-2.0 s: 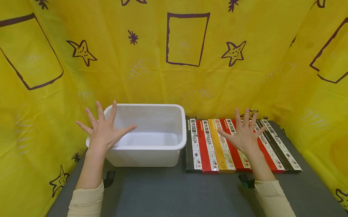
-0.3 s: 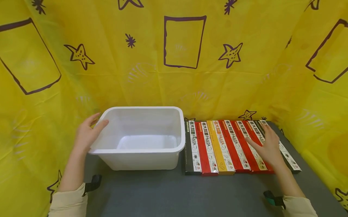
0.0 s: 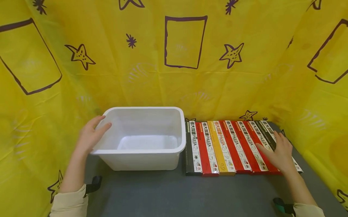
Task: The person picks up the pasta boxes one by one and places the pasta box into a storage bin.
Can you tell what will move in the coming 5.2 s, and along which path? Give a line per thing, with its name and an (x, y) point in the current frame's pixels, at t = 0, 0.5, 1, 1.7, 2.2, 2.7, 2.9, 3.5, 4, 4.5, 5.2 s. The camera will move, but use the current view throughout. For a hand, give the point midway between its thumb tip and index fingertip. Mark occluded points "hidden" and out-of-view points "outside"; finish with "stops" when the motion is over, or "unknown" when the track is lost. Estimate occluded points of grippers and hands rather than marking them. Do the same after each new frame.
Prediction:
black pasta box: (275, 142) (275, 142) (275, 142) (275, 144) (276, 143) (278, 142) (280, 140) (282, 136) (265, 121) (231, 113) (197, 113)
right hand: (267, 138) (283, 147) (290, 158) (291, 159) unknown

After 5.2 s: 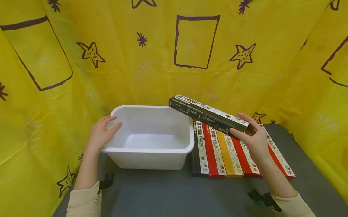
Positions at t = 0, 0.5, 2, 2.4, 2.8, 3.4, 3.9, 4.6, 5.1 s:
black pasta box: (208, 115) (184, 119) (155, 141) stops
right hand: (234, 121) (206, 118) (169, 115) (193, 119) (212, 132) (226, 143) (239, 147) (263, 149) (280, 153)

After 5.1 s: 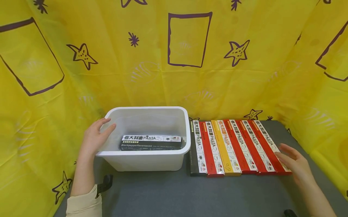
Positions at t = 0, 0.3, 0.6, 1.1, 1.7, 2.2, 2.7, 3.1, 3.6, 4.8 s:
red pasta box: (268, 146) (268, 146) (268, 146) (268, 145) (269, 143) (271, 143) (272, 141) (274, 134) (264, 126) (218, 110)
right hand: (277, 150) (282, 153) (279, 158) (280, 159) (282, 165) (286, 159) (287, 154) (289, 149) (279, 142) (239, 122)

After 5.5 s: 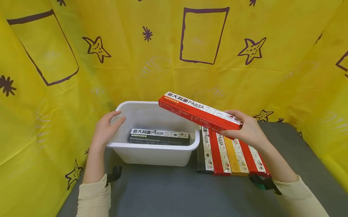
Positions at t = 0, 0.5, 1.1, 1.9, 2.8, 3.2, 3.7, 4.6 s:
red pasta box: (199, 113) (178, 123) (167, 134) hidden hidden hidden hidden hidden
right hand: (222, 121) (200, 122) (178, 127) (170, 132) (206, 125) (219, 134) (235, 141) (259, 153)

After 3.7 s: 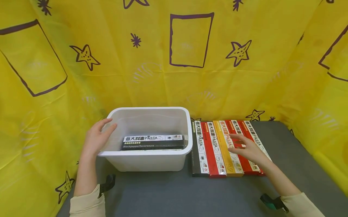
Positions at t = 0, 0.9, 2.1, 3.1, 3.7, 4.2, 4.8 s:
red pasta box: (253, 139) (253, 139) (254, 145) (258, 143) (257, 134) (250, 125) (235, 116)
right hand: (228, 142) (252, 152) (262, 163) (268, 154) (269, 145) (262, 137) (249, 128)

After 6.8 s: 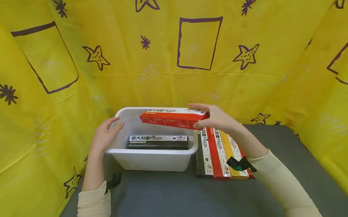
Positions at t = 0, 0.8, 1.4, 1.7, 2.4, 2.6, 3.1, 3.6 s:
red pasta box: (174, 118) (157, 128) (159, 136) stops
right hand: (188, 116) (164, 117) (177, 112) (191, 115) (223, 133) (229, 138) (241, 148) (249, 157)

